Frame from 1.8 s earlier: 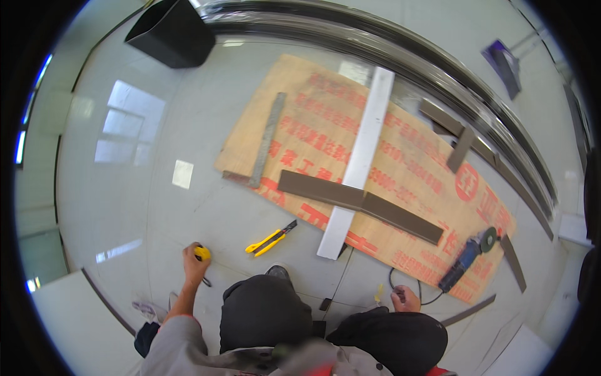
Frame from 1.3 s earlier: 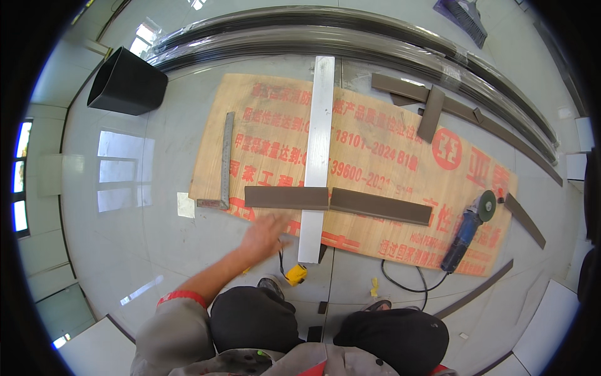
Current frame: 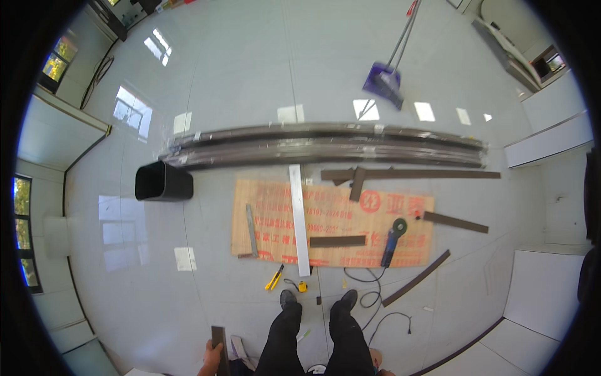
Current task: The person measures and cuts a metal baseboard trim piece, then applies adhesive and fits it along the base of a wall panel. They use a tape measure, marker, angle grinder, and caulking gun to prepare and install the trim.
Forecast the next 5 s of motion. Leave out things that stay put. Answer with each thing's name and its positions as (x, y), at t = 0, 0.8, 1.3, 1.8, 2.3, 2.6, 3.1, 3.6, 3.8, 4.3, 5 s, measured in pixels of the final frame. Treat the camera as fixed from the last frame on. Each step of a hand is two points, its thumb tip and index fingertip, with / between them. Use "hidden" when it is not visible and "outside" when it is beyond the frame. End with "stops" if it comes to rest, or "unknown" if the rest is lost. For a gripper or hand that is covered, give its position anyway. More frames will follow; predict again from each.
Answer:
short brown baseboard trim piece: (220, 351) (177, 195) (249, 16) outside outside outside outside outside outside outside outside
left hand: (222, 345)/(218, 341) (176, 190)/(175, 191) (206, 91)/(202, 97) outside outside outside outside outside outside outside outside
right hand: (374, 372)/(377, 372) (394, 248)/(392, 255) (411, 93)/(411, 102) (373, 10)/(376, 16) outside outside outside outside/(442, 0) (447, 1)/(447, 3) (470, 2)/(470, 3) (477, 11)/(477, 13)

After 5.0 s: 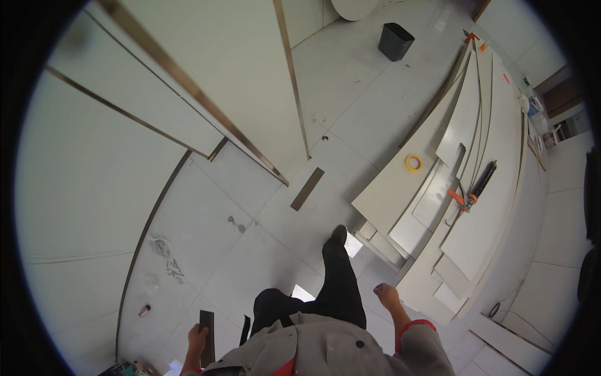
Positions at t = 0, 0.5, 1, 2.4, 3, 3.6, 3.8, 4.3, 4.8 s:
short brown baseboard trim piece: (207, 337) (264, 236) (315, 194) (305, 198) (293, 211) (281, 211) (274, 213) (258, 221) (247, 235)
left hand: (205, 327)/(203, 328) (266, 234)/(263, 234) (315, 197)/(313, 196) (306, 195)/(305, 194) (296, 209)/(294, 207) (283, 209)/(280, 208) (274, 210)/(273, 211) (259, 219)/(259, 215) (254, 231)/(254, 226)
right hand: (373, 292)/(376, 291) (351, 200)/(354, 194) (351, 205)/(361, 203) (438, 189)/(444, 182) (477, 201)/(480, 203) (461, 200)/(464, 203) (451, 191)/(451, 196) (430, 192)/(429, 191) (345, 209)/(358, 194)

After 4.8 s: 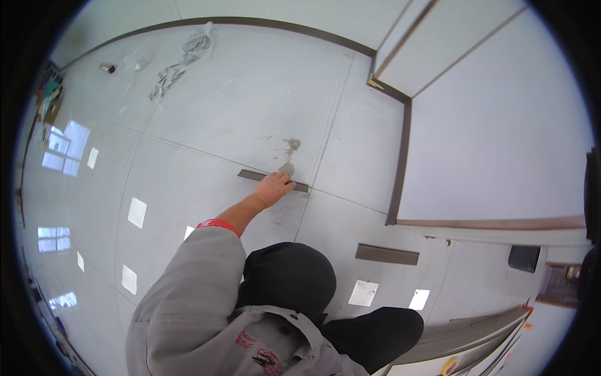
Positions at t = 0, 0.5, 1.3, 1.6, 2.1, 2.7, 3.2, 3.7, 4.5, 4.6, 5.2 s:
black and orange caulking gun: hidden (451, 173) (333, 205) (314, 206) (309, 198) (317, 200) (344, 222) (353, 229) (362, 227) (364, 229) (348, 213)
left hand: (283, 189)/(291, 186) (354, 193)/(386, 167) (306, 177)/(322, 188) (298, 189)/(314, 201) (297, 189)/(311, 200) (257, 201)/(250, 186) (243, 189)/(248, 170) stops
right hand: outside (456, 290)/(486, 254) (406, 307)/(408, 293) (384, 293)/(382, 295) (374, 279)/(370, 285) (378, 275)/(373, 263) (402, 302)/(400, 289) (404, 307)/(401, 296) (429, 302)/(409, 299) (452, 302)/(412, 298) (403, 294)/(394, 293)

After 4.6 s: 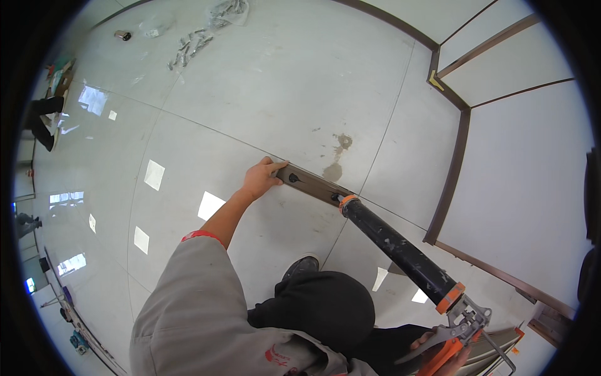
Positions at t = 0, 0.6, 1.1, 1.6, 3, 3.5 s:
black and orange caulking gun: (413, 262) (413, 263) (438, 267) (401, 254) (425, 253) (430, 260)
left hand: (278, 184)/(285, 164) (278, 185)/(285, 164) (279, 177)/(277, 162) (290, 208)/(285, 199) (281, 177)/(275, 164) (372, 225)/(393, 226)
right hand: (472, 346)/(439, 332) (440, 344)/(432, 338) (463, 374)/(472, 358) (441, 333)/(432, 322) (458, 349)/(462, 332) (466, 351)/(456, 339)

